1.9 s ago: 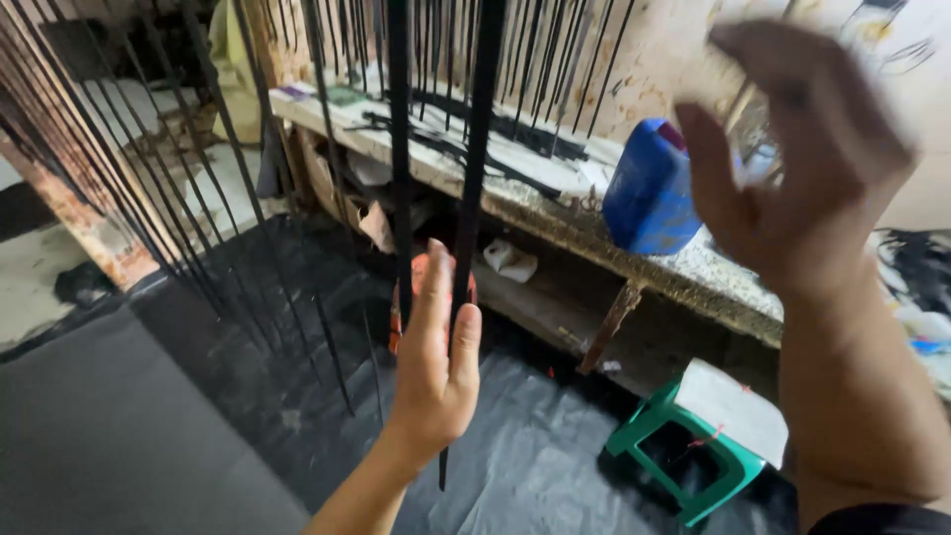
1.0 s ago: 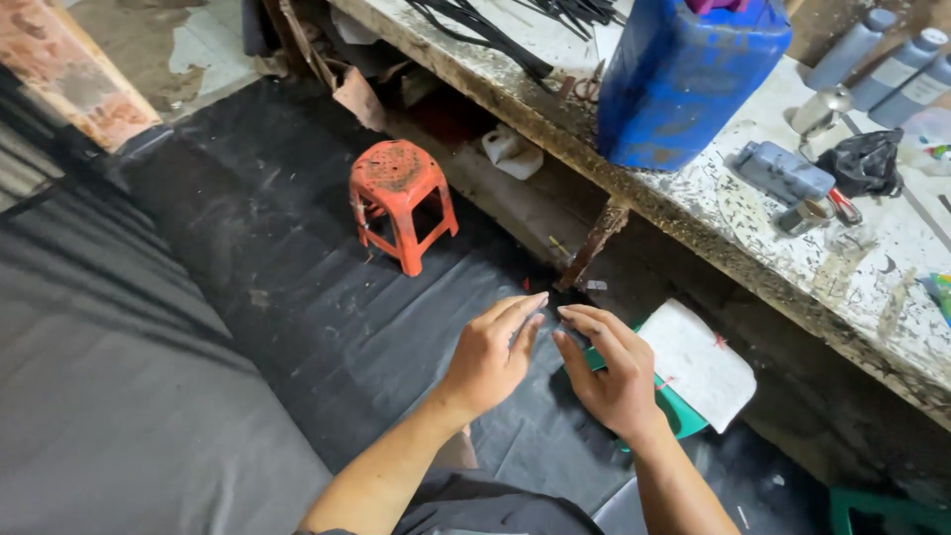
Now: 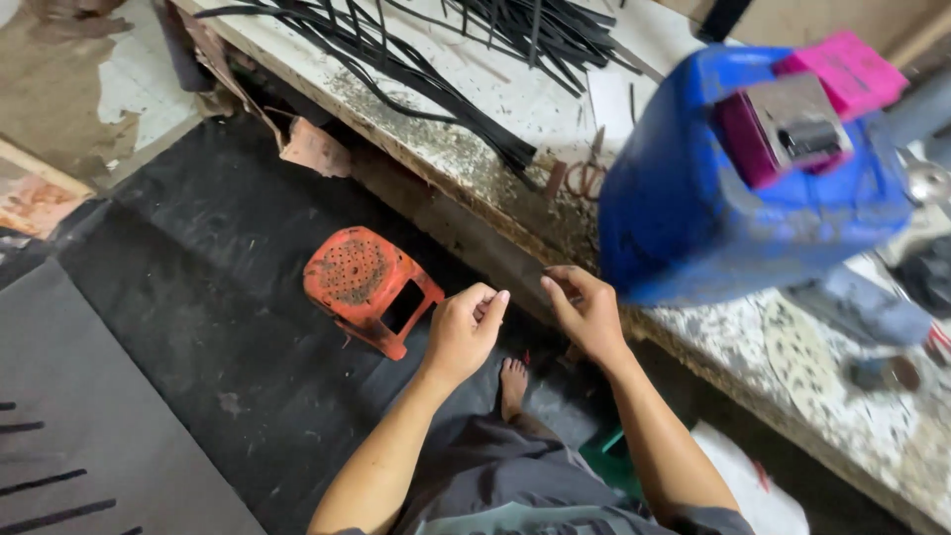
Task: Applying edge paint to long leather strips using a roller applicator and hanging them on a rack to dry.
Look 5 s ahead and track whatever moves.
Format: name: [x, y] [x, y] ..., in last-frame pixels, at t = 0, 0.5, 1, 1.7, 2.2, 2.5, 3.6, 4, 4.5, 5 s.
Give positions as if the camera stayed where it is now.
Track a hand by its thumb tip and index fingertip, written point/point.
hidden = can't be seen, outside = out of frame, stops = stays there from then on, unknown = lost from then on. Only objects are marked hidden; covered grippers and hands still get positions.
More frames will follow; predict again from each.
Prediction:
long black leather strip: hidden hidden hidden [515, 125] [558, 61] [569, 32] [582, 29] [574, 2] [553, 16] [551, 16]
left hand: [505, 294]/[501, 309] [496, 205]/[501, 204] [488, 155]/[489, 156] [502, 102]/[507, 102] [549, 53]/[558, 46] [562, 31]/[568, 23] outside outside outside outside
right hand: [543, 278]/[546, 274] [517, 200]/[522, 197] [521, 197]/[532, 196] [529, 150]/[529, 156] [593, 64]/[594, 70] [588, 37]/[591, 43] [551, 78]/[553, 96] [589, 46]/[578, 83] [573, 62]/[563, 80] [566, 55]/[574, 62]

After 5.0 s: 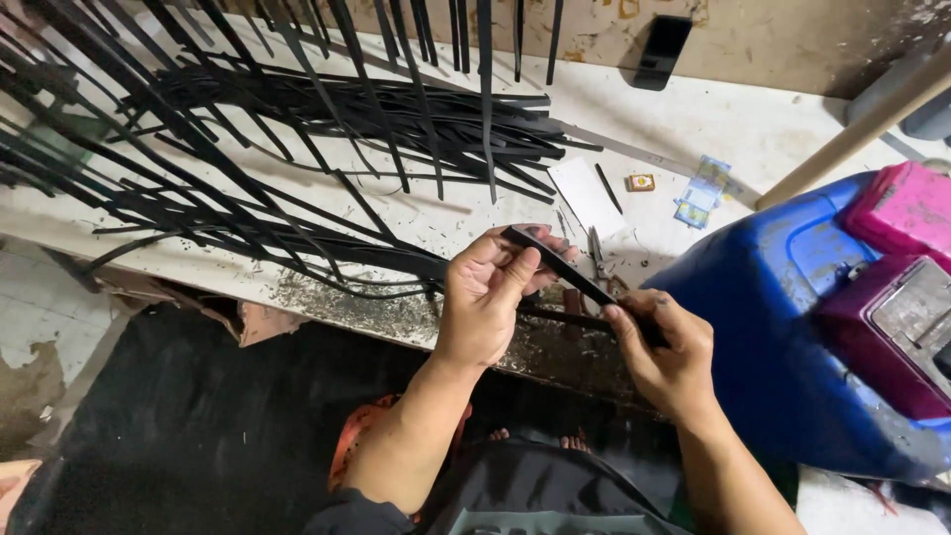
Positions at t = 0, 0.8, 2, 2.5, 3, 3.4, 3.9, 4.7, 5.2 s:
long black leather strip: [582, 282] [575, 297] [565, 312] [588, 326] [637, 332] [661, 339] [688, 325] [731, 329] [743, 347]
left hand: [539, 248]/[546, 229] [506, 249]/[537, 232] [516, 267]/[528, 240] [576, 306]/[560, 277] [628, 341]/[625, 317] [618, 333]/[644, 312] [648, 345]/[675, 302] [702, 328]/[702, 315] [725, 340]/[741, 329]
right hand: [610, 305]/[622, 310] [609, 318]/[605, 315] [591, 327]/[594, 326] [592, 330]/[601, 327] [656, 343]/[663, 342] [697, 355]/[701, 352] [730, 339]/[733, 344] [768, 346]/[758, 342] [771, 365]/[769, 370]

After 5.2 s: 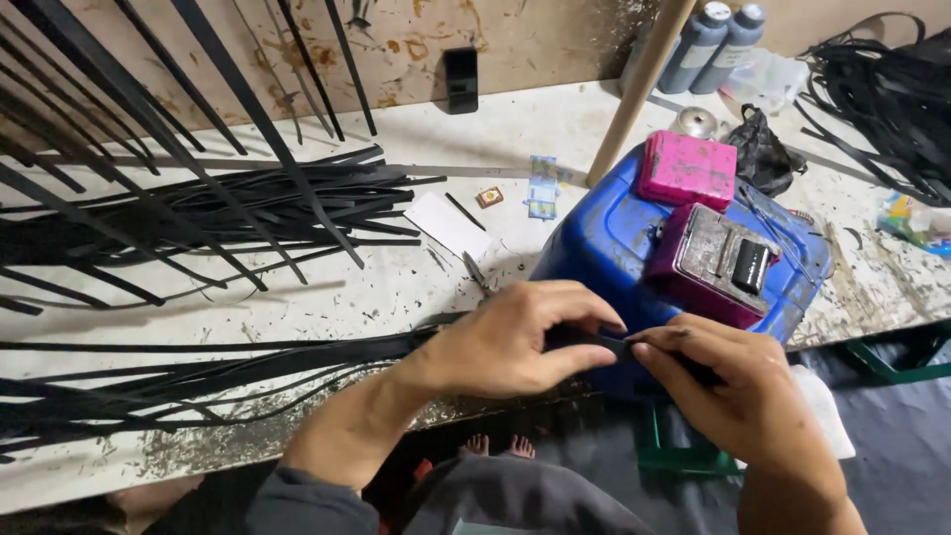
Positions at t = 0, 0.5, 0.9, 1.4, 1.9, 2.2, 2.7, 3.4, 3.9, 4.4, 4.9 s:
long black leather strip: [618, 346] [645, 324] [720, 279] [742, 256] [715, 242] [709, 244] [724, 250] [722, 254] [741, 252] [746, 250] [756, 256]
left hand: [602, 350]/[610, 333] [587, 308]/[596, 293] [654, 260]/[660, 250] [721, 252]/[727, 239] [695, 234]/[701, 227] [688, 235]/[694, 228] [699, 242]/[710, 237] [677, 279]/[720, 238] [720, 248]/[736, 236] [725, 234]/[737, 234] [731, 240]/[744, 244]
right hand: [645, 351]/[646, 356] [714, 355]/[726, 363] [797, 318]/[815, 317] [776, 266]/[771, 259] [749, 252]/[732, 252] [742, 252]/[730, 253] [755, 262]/[747, 254] [768, 268]/[756, 260] [779, 271]/[771, 264] [776, 272]/[768, 264] [791, 277]/[783, 270]

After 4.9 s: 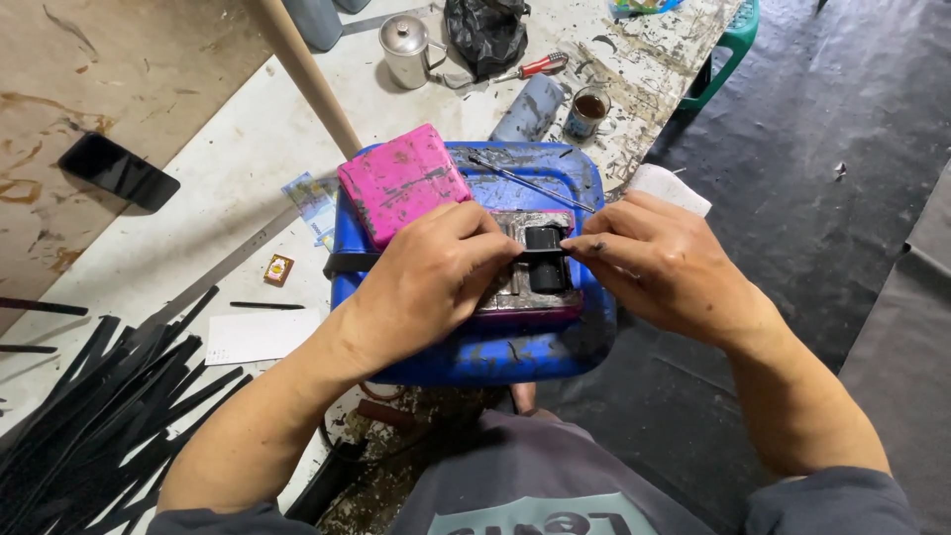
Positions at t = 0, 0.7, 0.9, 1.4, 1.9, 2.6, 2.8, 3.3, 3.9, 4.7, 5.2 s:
long black leather strip: [538, 254] [551, 252] [567, 253] [567, 254] [573, 255] [555, 250] [578, 256] [581, 249] [569, 248] [584, 252] [584, 249]
left hand: [504, 257]/[519, 254] [524, 258]/[522, 267] [524, 256]/[519, 266] [515, 260]/[523, 268] [525, 254]/[526, 262] [525, 254]/[522, 261] [522, 254]/[518, 260] [527, 250]/[519, 259] [530, 253]/[528, 257] [522, 255]/[519, 258] [520, 255]/[519, 259]
right hand: [581, 249]/[570, 246] [576, 251]/[571, 250] [617, 252]/[613, 252] [612, 260]/[614, 259] [619, 265]/[617, 261] [578, 248]/[585, 258] [627, 263]/[639, 272] [625, 263]/[635, 263] [578, 257]/[587, 247] [628, 252]/[638, 261] [617, 257]/[628, 260]

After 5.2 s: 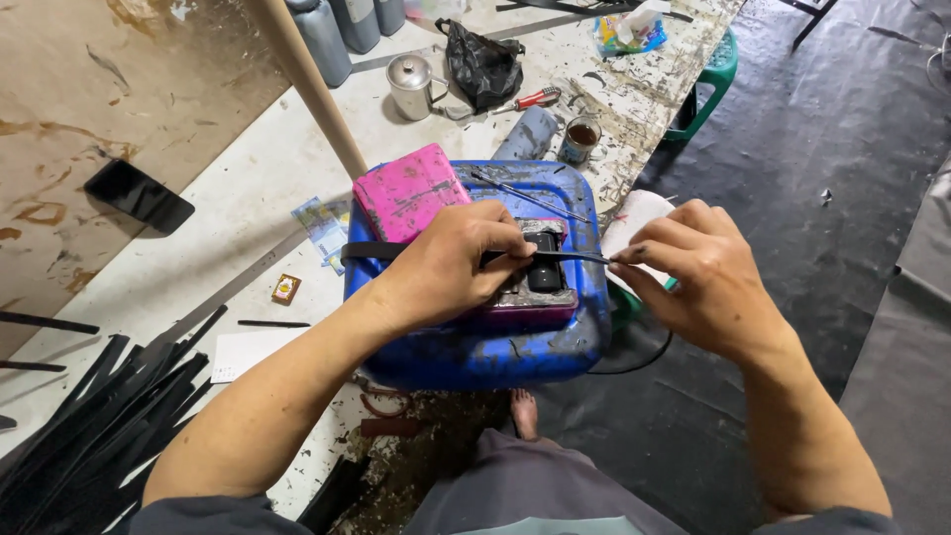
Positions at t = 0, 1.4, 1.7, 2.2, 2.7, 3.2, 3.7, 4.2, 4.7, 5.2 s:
long black leather strip: [580, 256] [592, 261] [554, 257] [553, 256] [561, 257] [567, 255] [562, 256] [576, 256] [597, 255] [613, 258]
left hand: [520, 262]/[519, 265] [518, 261]/[521, 263] [522, 262]/[525, 264] [521, 261]/[524, 262] [520, 261]/[525, 260] [516, 262]/[522, 262] [514, 258]/[531, 264] [534, 254]/[554, 254] [554, 255]/[581, 222] [555, 244]/[604, 209]
right hand: [610, 263]/[620, 266] [623, 265]/[640, 272] [573, 258]/[588, 265] [572, 255]/[586, 264] [582, 257]/[598, 264] [588, 256]/[607, 263] [582, 249]/[595, 257] [603, 250]/[614, 255] [631, 247]/[644, 257] [639, 254]/[663, 260]

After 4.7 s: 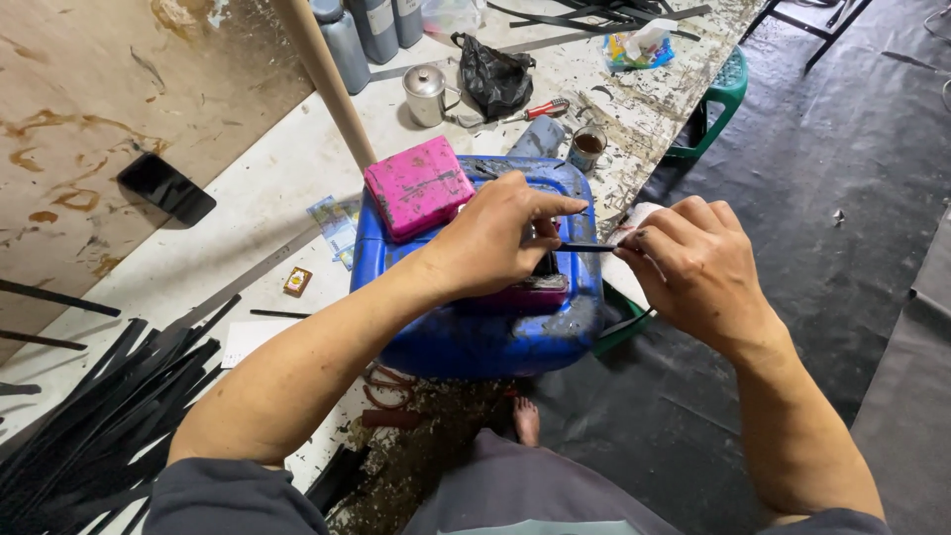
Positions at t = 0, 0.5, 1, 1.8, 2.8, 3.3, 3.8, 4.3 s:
long black leather strip: [594, 248] [609, 251] [669, 262] [787, 473] outside outside outside outside
left hand: [553, 247]/[579, 216] [554, 237]/[602, 205] [619, 250]/[626, 213] [755, 444]/[744, 436] outside outside outside outside
right hand: [627, 241]/[639, 250] [635, 248]/[658, 254] [679, 271]/[709, 287] [784, 441]/[788, 426] outside outside outside outside

